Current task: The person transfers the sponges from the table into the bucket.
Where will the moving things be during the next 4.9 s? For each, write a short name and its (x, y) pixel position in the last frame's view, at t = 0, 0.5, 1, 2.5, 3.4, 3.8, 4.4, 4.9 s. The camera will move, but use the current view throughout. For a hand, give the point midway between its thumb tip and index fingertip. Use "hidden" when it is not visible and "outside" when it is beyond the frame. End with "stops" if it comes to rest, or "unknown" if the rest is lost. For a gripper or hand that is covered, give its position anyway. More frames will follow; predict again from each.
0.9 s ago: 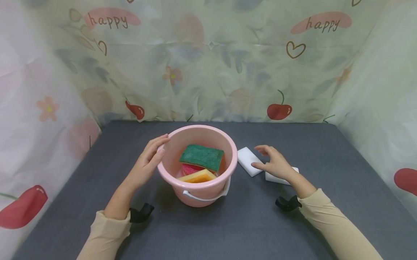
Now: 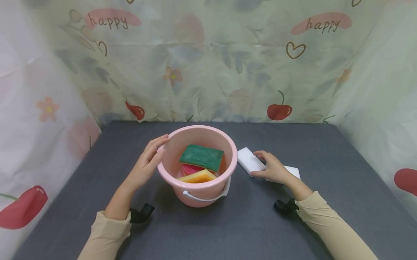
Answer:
white rectangular sponge: (250, 162) (251, 162) (251, 159) (255, 146) (254, 138) (252, 135) (252, 131) (251, 129)
right hand: (251, 162) (251, 164) (251, 160) (258, 149) (257, 145) (256, 143) (254, 140) (254, 138)

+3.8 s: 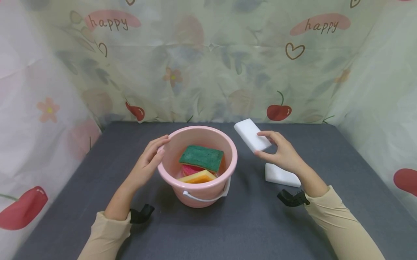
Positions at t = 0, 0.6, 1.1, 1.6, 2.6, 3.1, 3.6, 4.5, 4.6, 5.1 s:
white rectangular sponge: (252, 136) (251, 132) (250, 129) (249, 128) (245, 127) (240, 128) (231, 131) (214, 139) (212, 140) (209, 142)
right hand: (255, 144) (254, 140) (253, 139) (253, 138) (250, 137) (246, 139) (239, 142) (224, 148) (223, 149) (219, 150)

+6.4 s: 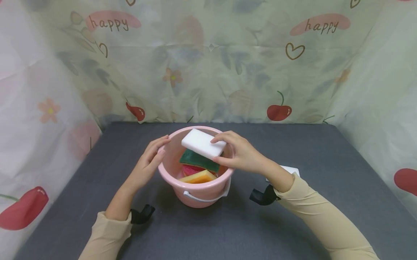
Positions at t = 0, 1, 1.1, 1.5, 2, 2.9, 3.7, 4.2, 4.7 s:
white rectangular sponge: (289, 171) (289, 171) (289, 171) (289, 171) (289, 171) (289, 171) (289, 171) (284, 175) (279, 170)
right hand: (214, 151) (214, 152) (216, 150) (234, 145) (252, 148) (267, 163) (277, 170) (276, 171) (273, 166)

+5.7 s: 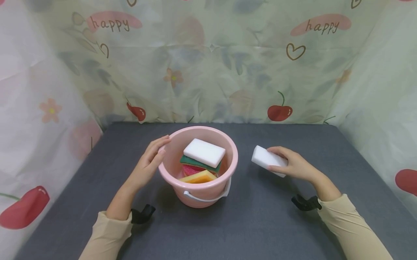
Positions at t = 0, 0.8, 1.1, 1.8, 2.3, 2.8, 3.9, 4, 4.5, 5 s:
white rectangular sponge: (270, 161) (266, 152) (264, 149) (261, 142) (259, 138) (255, 137) (244, 138) (243, 138) (237, 140) (229, 142)
right hand: (265, 158) (263, 151) (262, 148) (259, 142) (257, 138) (254, 137) (243, 139) (242, 139) (236, 141) (229, 143)

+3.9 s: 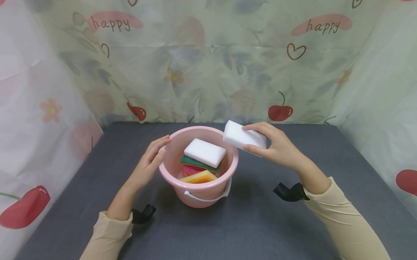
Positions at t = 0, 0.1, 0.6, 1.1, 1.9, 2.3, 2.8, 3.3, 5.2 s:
white rectangular sponge: (245, 138) (244, 138) (237, 140) (230, 142) (219, 145) (215, 148) (207, 150) (200, 156) (192, 165)
right hand: (244, 139) (243, 139) (237, 141) (230, 143) (219, 147) (214, 149) (207, 152) (200, 156) (190, 164)

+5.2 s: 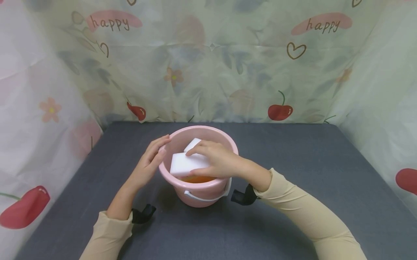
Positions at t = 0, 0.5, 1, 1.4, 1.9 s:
right hand: (190, 164) (188, 165) (188, 166) (192, 161) (208, 150)

